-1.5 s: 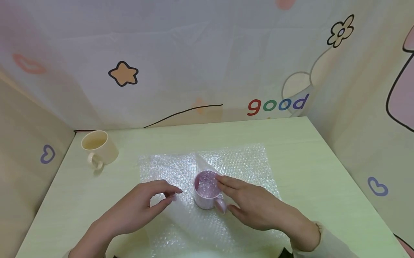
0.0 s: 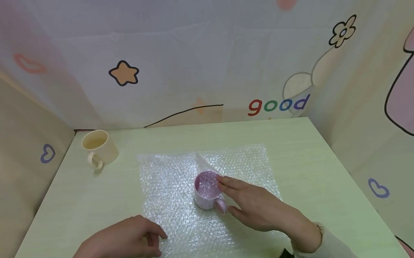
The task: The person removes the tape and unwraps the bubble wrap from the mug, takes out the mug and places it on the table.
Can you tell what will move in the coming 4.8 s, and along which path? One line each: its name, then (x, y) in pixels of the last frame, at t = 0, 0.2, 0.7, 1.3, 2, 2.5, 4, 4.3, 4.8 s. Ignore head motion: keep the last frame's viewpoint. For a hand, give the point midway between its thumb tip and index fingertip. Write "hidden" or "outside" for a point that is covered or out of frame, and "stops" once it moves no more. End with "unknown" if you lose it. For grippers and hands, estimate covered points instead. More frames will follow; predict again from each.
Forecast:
left hand: (169, 239) (164, 242) (159, 240) (183, 226) (211, 184) stops
right hand: (223, 192) (223, 192) (222, 191) (222, 190) (219, 185) (219, 186) (236, 166) (240, 163) (248, 157)

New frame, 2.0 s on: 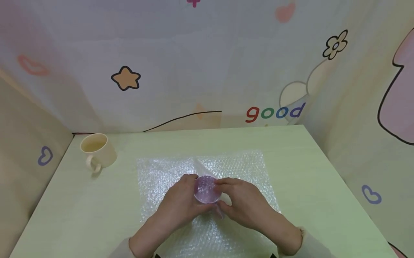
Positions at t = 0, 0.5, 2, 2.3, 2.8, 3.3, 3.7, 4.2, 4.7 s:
right hand: (217, 190) (217, 190) (234, 170) (238, 168) (246, 162) (249, 161) (249, 162) (251, 164) (239, 163)

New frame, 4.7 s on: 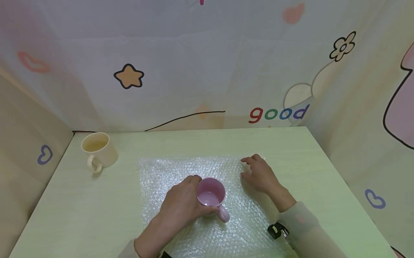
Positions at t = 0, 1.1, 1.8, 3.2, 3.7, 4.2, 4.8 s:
right hand: (242, 164) (231, 161) (233, 160) (237, 162) (239, 165) (235, 184) (223, 209)

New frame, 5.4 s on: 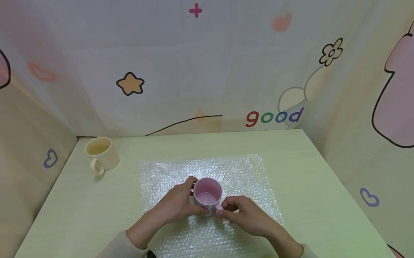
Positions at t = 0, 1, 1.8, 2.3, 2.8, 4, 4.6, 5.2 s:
purple mug: (208, 196) (212, 184) (222, 168) (232, 161) (239, 154) (250, 141) (254, 140) (258, 139)
left hand: (207, 194) (211, 182) (221, 167) (230, 159) (236, 152) (248, 139) (252, 137) (256, 136)
right hand: (220, 210) (225, 198) (235, 181) (244, 172) (250, 162) (262, 147) (266, 145) (268, 144)

